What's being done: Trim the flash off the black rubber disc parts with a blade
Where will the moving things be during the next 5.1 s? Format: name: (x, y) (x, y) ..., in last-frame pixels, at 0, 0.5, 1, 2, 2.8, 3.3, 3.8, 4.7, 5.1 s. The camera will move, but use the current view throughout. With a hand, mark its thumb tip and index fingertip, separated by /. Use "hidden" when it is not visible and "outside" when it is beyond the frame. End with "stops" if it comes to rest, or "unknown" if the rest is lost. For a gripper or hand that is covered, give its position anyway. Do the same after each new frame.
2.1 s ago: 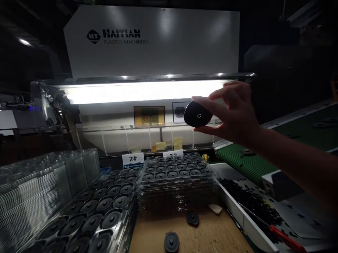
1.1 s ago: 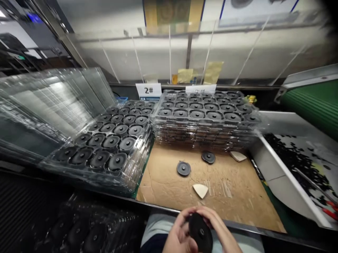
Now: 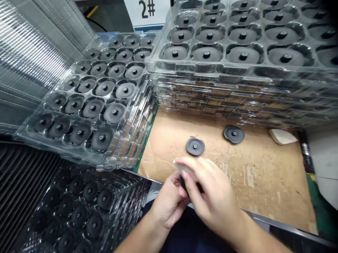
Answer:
black rubber disc: (189, 183) (215, 219) (219, 199) (195, 174) (208, 188) (202, 197) (208, 194) (198, 176) (200, 186)
cream triangular sponge pad: (182, 167) (198, 199) (209, 220) (224, 172) (215, 212) (208, 177) (222, 220) (213, 192) (206, 197)
left hand: (191, 191)/(192, 169) (220, 210)/(221, 187) (220, 216)/(222, 192) (188, 173)/(183, 158) (214, 195)/(205, 169) (217, 204)/(210, 177) (214, 199)/(204, 170) (190, 179)/(193, 162) (204, 195)/(199, 168)
right hand: (193, 184)/(180, 172) (221, 210)/(195, 209) (234, 225)/(201, 211) (225, 176)/(222, 163) (217, 209)/(198, 206) (226, 203)/(207, 183) (240, 225)/(219, 214) (217, 189)/(211, 184) (225, 208)/(210, 201)

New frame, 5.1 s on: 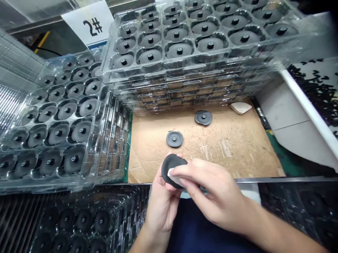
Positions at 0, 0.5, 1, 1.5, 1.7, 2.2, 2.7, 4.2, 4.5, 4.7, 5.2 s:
black rubber disc: (174, 171) (169, 174) (174, 172) (183, 181) (179, 188) (191, 197) (191, 204) (180, 191) (183, 185) (175, 185) (185, 193)
cream triangular sponge pad: (176, 177) (205, 190) (169, 179) (210, 186) (186, 215) (206, 194) hidden hidden hidden (203, 165) (174, 173)
left hand: (175, 177)/(173, 156) (172, 187)/(164, 157) (180, 181)/(174, 158) (188, 191)/(178, 160) (189, 199)/(181, 168) (201, 215)/(190, 172) (195, 211)/(189, 166) (177, 185)/(179, 163) (174, 198)/(176, 161) (163, 198)/(170, 163) (174, 202)/(176, 162)
right hand: (191, 180)/(177, 178) (204, 187)/(196, 190) (185, 190)/(168, 189) (208, 186)/(195, 178) (184, 206)/(167, 210) (212, 198)/(193, 197) (194, 185)/(176, 185) (191, 178)/(169, 180) (194, 170)/(174, 171) (204, 165)/(195, 160) (205, 182)/(187, 174)

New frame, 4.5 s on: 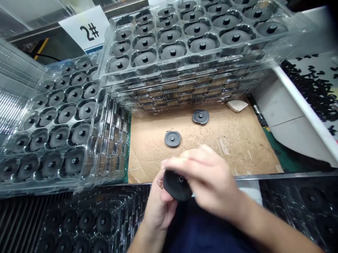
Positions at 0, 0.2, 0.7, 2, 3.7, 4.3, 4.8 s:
black rubber disc: (178, 183) (169, 183) (180, 191) (176, 180) (190, 211) (197, 212) (187, 196)
cream triangular sponge pad: hidden (199, 163) (168, 171) (179, 168) hidden (185, 192) (187, 182)
left hand: (169, 196)/(173, 161) (157, 196)/(166, 163) (168, 199)/(172, 162) (175, 194)/(169, 161) (184, 195)/(202, 190) (192, 197)/(201, 178) unknown
right hand: (187, 169)/(168, 170) (200, 164)/(192, 159) (197, 179)/(180, 173) (194, 179)/(179, 167) (194, 186)/(176, 189) (210, 189)/(191, 184) (191, 193)/(174, 197)

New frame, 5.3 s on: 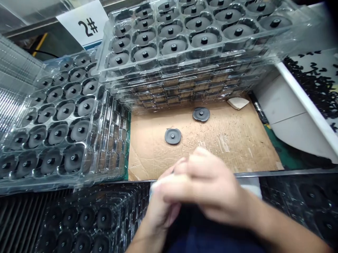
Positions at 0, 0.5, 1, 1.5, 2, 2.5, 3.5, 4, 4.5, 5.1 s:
black rubber disc: (179, 178) (172, 168) (165, 177) (186, 201) (184, 188) (183, 201) (176, 169) (179, 180) (178, 177) (178, 173)
cream triangular sponge pad: (192, 164) (195, 157) (158, 166) (186, 160) (203, 156) (196, 163) (173, 186) (191, 184) (200, 166) (207, 150)
left hand: (173, 179)/(177, 162) (163, 174)/(169, 153) (175, 182)/(172, 158) (177, 191)/(186, 167) (170, 195)/(186, 165) (178, 186)/(186, 174) (180, 180)/(176, 158) (169, 184)/(178, 161) unknown
right hand: (183, 174)/(166, 179) (194, 156)/(188, 151) (173, 174)/(160, 166) (181, 191)/(165, 200) (204, 155)/(196, 153) (185, 179)/(166, 183) (183, 189)/(165, 181) (199, 184)/(182, 183) (185, 159)/(170, 162) (202, 153)/(194, 145)

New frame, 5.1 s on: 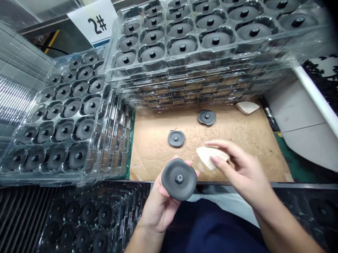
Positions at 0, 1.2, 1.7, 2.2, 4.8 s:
black rubber disc: (179, 180) (174, 173) (183, 182) hidden hidden
cream triangular sponge pad: (211, 157) (174, 189) (197, 176) (158, 195) (211, 153)
left hand: (167, 185)/(179, 160) (185, 190)/(171, 159) (183, 197)/(176, 165) unknown
right hand: (206, 159)/(198, 150) (181, 193)/(164, 185) (199, 185)/(184, 178) (181, 203)/(162, 196) (187, 251)/(183, 243)

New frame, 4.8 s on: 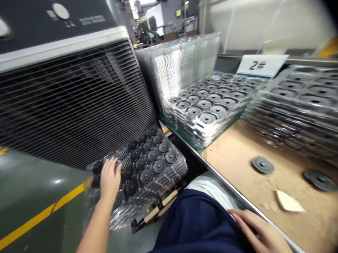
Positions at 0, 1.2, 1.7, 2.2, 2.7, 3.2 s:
black rubber disc: hidden hidden hidden hidden (313, 200) (280, 175)
right hand: (235, 220)/(227, 216) outside outside unknown

